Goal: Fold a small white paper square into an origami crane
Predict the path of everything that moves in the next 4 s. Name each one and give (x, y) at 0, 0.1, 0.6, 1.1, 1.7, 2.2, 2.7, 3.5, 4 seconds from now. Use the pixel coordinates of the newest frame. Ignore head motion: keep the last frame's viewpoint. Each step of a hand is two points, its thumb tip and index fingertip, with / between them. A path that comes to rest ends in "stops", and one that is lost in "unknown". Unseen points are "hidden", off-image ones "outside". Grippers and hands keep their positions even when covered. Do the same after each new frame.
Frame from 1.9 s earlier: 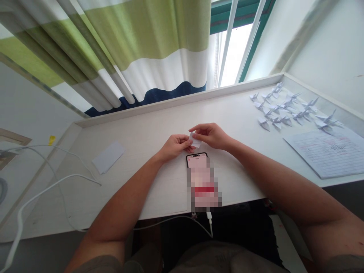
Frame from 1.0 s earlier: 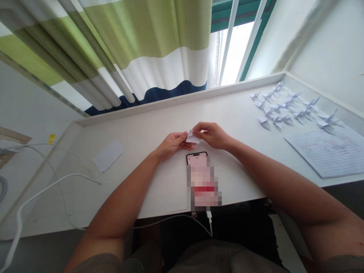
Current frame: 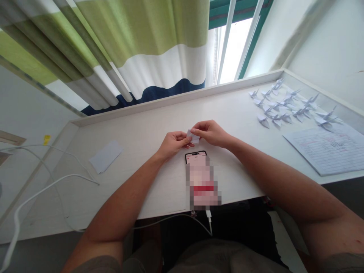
small folded white paper: (193, 136) (193, 137) (194, 137) (190, 130) (190, 129) (192, 129) (189, 128) stops
left hand: (196, 138)/(193, 139) (196, 138)/(193, 139) (196, 137)/(194, 141) (196, 133)/(193, 134) (197, 134)/(195, 136) (197, 134)/(194, 135) (189, 126)/(187, 131) stops

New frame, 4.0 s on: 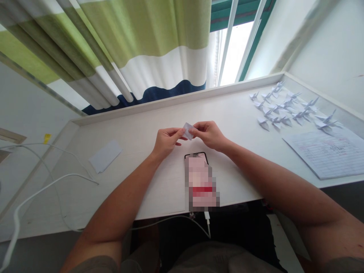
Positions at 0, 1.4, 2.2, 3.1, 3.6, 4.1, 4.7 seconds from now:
left hand: (188, 128)/(187, 132) (188, 127)/(185, 133) (188, 130)/(187, 136) (192, 137)/(186, 139) (192, 139)/(186, 142) (195, 143)/(190, 144) (194, 137)/(192, 140)
right hand: (186, 130)/(189, 135) (182, 139)/(186, 134) (184, 137)/(186, 131) (184, 134)/(189, 138) (183, 135)/(187, 139) (185, 132)/(188, 136) (190, 125)/(192, 130)

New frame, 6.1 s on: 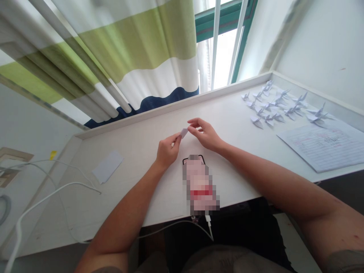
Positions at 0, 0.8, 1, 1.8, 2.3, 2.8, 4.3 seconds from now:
small folded white paper: (184, 133) (186, 140) (186, 140) (186, 138) (189, 141) (189, 138) (187, 138)
left hand: (182, 136)/(185, 134) (187, 137)/(185, 135) (186, 135)/(184, 136) (188, 138)/(187, 141) (191, 140)/(188, 143) (191, 141)/(188, 145) (189, 139)/(186, 146)
right hand: (186, 128)/(186, 125) (185, 136)/(184, 137) (186, 135)/(186, 136) (182, 138)/(182, 133) (184, 137)/(185, 135) (184, 134)/(185, 133) (187, 134)/(184, 133)

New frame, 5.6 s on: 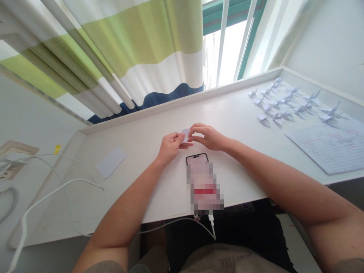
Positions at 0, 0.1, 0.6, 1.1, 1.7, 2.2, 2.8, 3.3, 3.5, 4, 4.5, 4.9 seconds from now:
left hand: (189, 131)/(187, 139) (188, 131)/(187, 138) (191, 133)/(187, 136) (193, 135)/(190, 133) (195, 138)/(192, 144) (198, 141)/(193, 146) (198, 140)/(196, 143) (197, 140)/(194, 145) (198, 140)/(194, 148) (199, 140)/(194, 149) (193, 134)/(190, 140) (193, 134)/(195, 139)
right hand: (189, 139)/(188, 141) (189, 140)/(186, 141) (188, 139)/(189, 142) (187, 134)/(192, 133) (188, 132)/(194, 127) (187, 135)/(192, 130) (187, 137)/(191, 128) (187, 137)/(185, 131) (186, 138)/(185, 129) (185, 138)/(188, 132) (189, 127)/(189, 134) (187, 130)/(191, 135)

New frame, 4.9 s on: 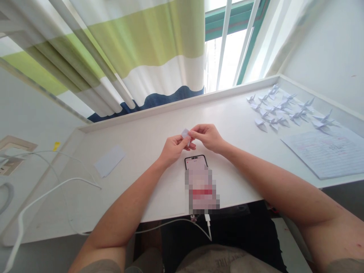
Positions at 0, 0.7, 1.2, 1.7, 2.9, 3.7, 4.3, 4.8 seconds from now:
small folded white paper: (185, 134) (188, 135) (186, 133) (186, 133) (189, 133) (191, 132) (193, 135) (190, 133)
left hand: (193, 135)/(194, 141) (193, 136)/(195, 142) (188, 134)/(190, 141) (188, 135)/(189, 141) (194, 138)/(193, 138) (196, 138)/(196, 141) (199, 140)/(197, 146) (192, 139)/(189, 148)
right hand: (187, 132)/(190, 137) (188, 130)/(192, 135) (191, 134)/(184, 129) (190, 138)/(186, 133) (188, 135)/(192, 133) (187, 134)/(190, 132) (190, 128)/(191, 140) (188, 132)/(187, 132)

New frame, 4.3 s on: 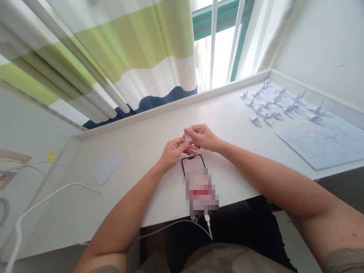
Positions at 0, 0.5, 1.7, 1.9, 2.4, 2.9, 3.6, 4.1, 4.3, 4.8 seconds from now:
small folded white paper: (188, 136) (185, 134) (184, 142) (185, 143) (187, 145) (188, 142) (189, 145) stops
left hand: (194, 141)/(192, 146) (187, 140)/(185, 149) (183, 140)/(183, 141) (183, 142)/(186, 140) (185, 147)/(188, 145) (185, 147)/(184, 147) (186, 144)/(187, 143) (187, 145)/(189, 143) (187, 145)/(188, 142) (187, 145)/(190, 146)
right hand: (183, 129)/(187, 140) (182, 133)/(182, 133) (186, 141)/(188, 142) (187, 141)/(189, 143) (188, 142)/(191, 145) (189, 142)/(186, 139) (189, 141)/(188, 144) (192, 146)/(187, 144) (193, 145)/(187, 143) (191, 145)/(189, 145)

